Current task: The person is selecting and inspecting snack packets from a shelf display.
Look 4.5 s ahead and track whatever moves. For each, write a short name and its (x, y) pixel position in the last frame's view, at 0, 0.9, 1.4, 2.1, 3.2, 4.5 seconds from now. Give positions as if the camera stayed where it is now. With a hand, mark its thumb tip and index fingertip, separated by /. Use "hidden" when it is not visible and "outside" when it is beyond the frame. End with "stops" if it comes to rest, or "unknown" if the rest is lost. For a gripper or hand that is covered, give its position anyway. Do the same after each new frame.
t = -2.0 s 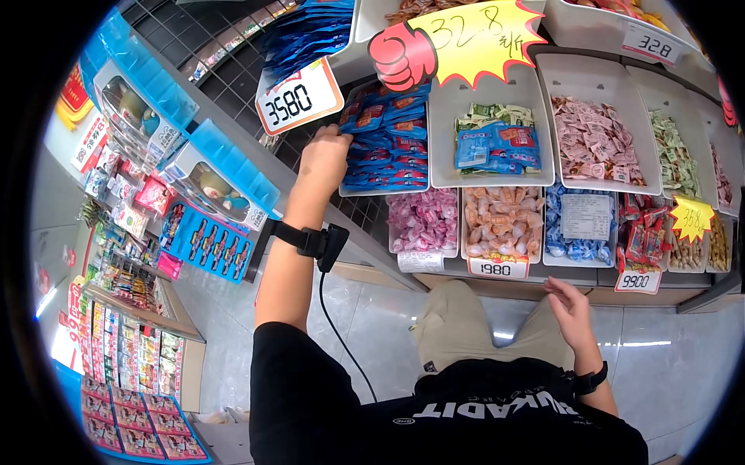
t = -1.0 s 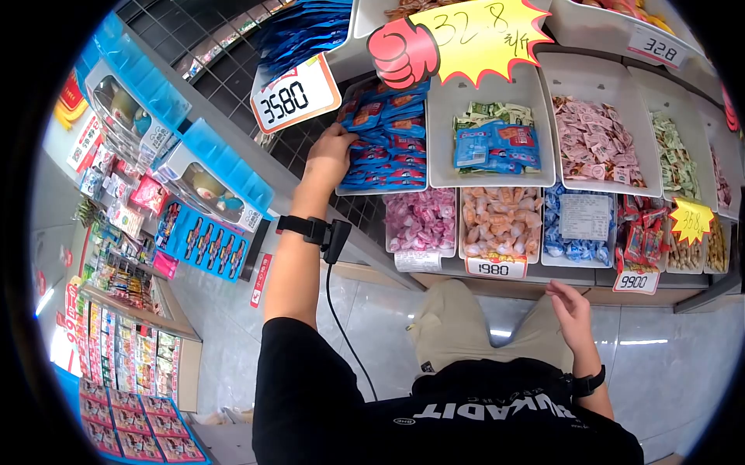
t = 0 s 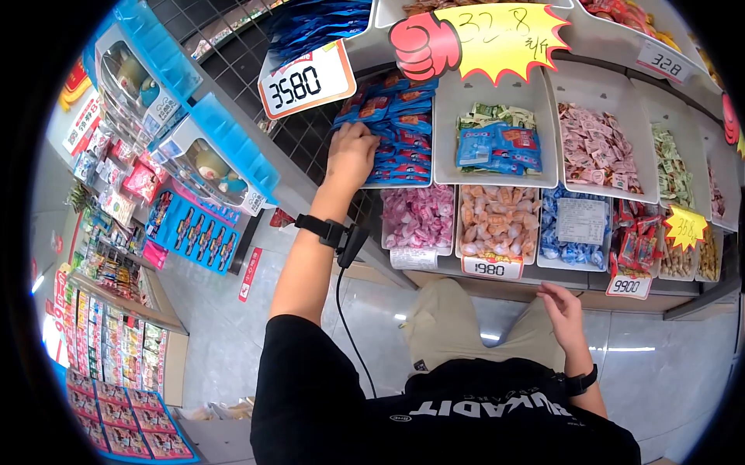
blue and red snack packet: (517, 139) (507, 140) (484, 111) (453, 234) (402, 135) hidden
left hand: (376, 141)/(376, 135) (401, 291)/(403, 286) (402, 273)/(398, 260) (448, 237)/(456, 210) (402, 144)/(414, 130) (411, 144)/(410, 140)
right hand: (545, 296)/(544, 282) (524, 149)/(519, 137) (492, 135)/(499, 112) (456, 219)/(457, 210) (525, 201)/(514, 190) (513, 219)/(501, 208)

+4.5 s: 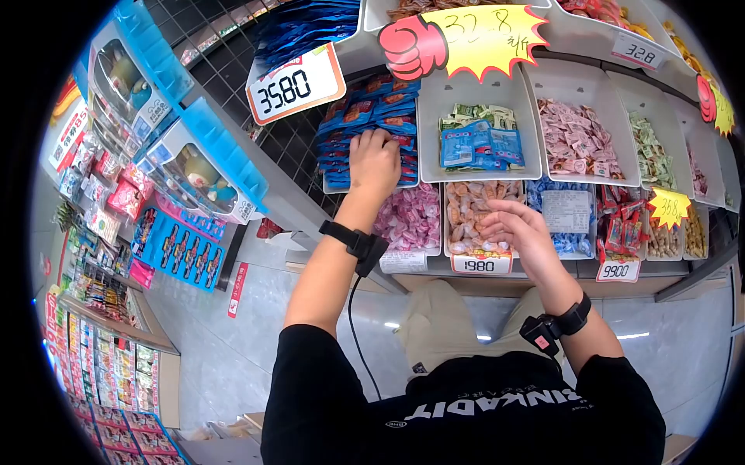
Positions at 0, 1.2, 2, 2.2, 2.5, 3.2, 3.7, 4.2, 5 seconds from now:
blue and red snack packet: (456, 148) (473, 140) hidden hidden hidden hidden hidden hidden hidden
blue and red snack packet: (505, 145) (505, 145) (505, 145) (505, 145) (505, 145) (505, 145) (512, 148) (502, 136) (360, 97)
left hand: (397, 145)/(396, 141) (474, 151)/(459, 139) (327, 73)/(312, 69) (332, 83)/(313, 74) (337, 85)/(316, 73) (417, 117)/(409, 99) (502, 165)/(513, 138) (503, 140)/(503, 125) (344, 81)/(328, 71)
right hand: (502, 210)/(489, 201) (562, 258)/(551, 250) (574, 267)/(563, 263) (579, 268)/(568, 264) unknown

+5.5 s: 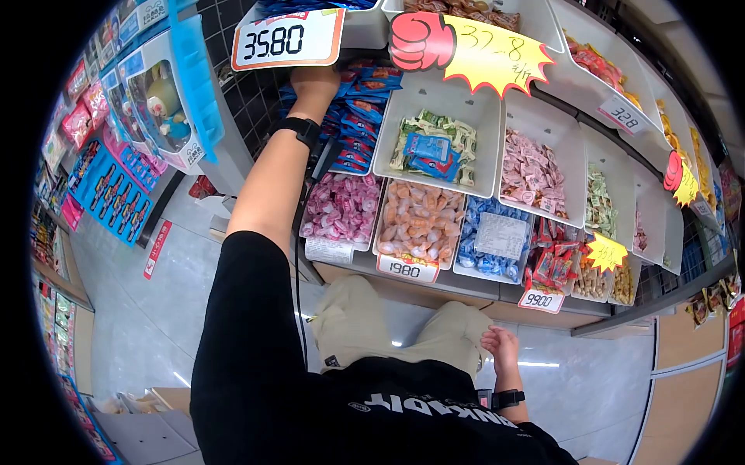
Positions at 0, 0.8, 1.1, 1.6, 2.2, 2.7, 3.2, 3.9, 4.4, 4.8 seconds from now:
blue and red snack packet: (427, 148) (427, 148) (430, 149) (428, 147) (446, 108) (402, 68) hidden hidden hidden hidden
blue and red snack packet: hidden hidden hidden hidden (437, 162) (437, 162) (437, 162) (436, 160) (434, 160) (444, 132)
left hand: (331, 62)/(327, 60) (314, 209)/(313, 207) (292, 301)/(291, 302) (292, 402)/(292, 404) (288, 369)/(289, 371) (299, 386)/(301, 388) (296, 385)/(298, 387) (299, 360)/(300, 363) (297, 384)/(299, 386) (280, 338)/(283, 341)
right hand: (499, 325)/(491, 325) (485, 159)/(482, 148) (416, 136)/(416, 116) (413, 155)/(421, 139) (436, 90)/(442, 88) (389, 49)/(388, 43) (363, 57)/(392, 46) (438, 169)/(437, 142) (447, 159)/(436, 148) (448, 129)/(454, 110)

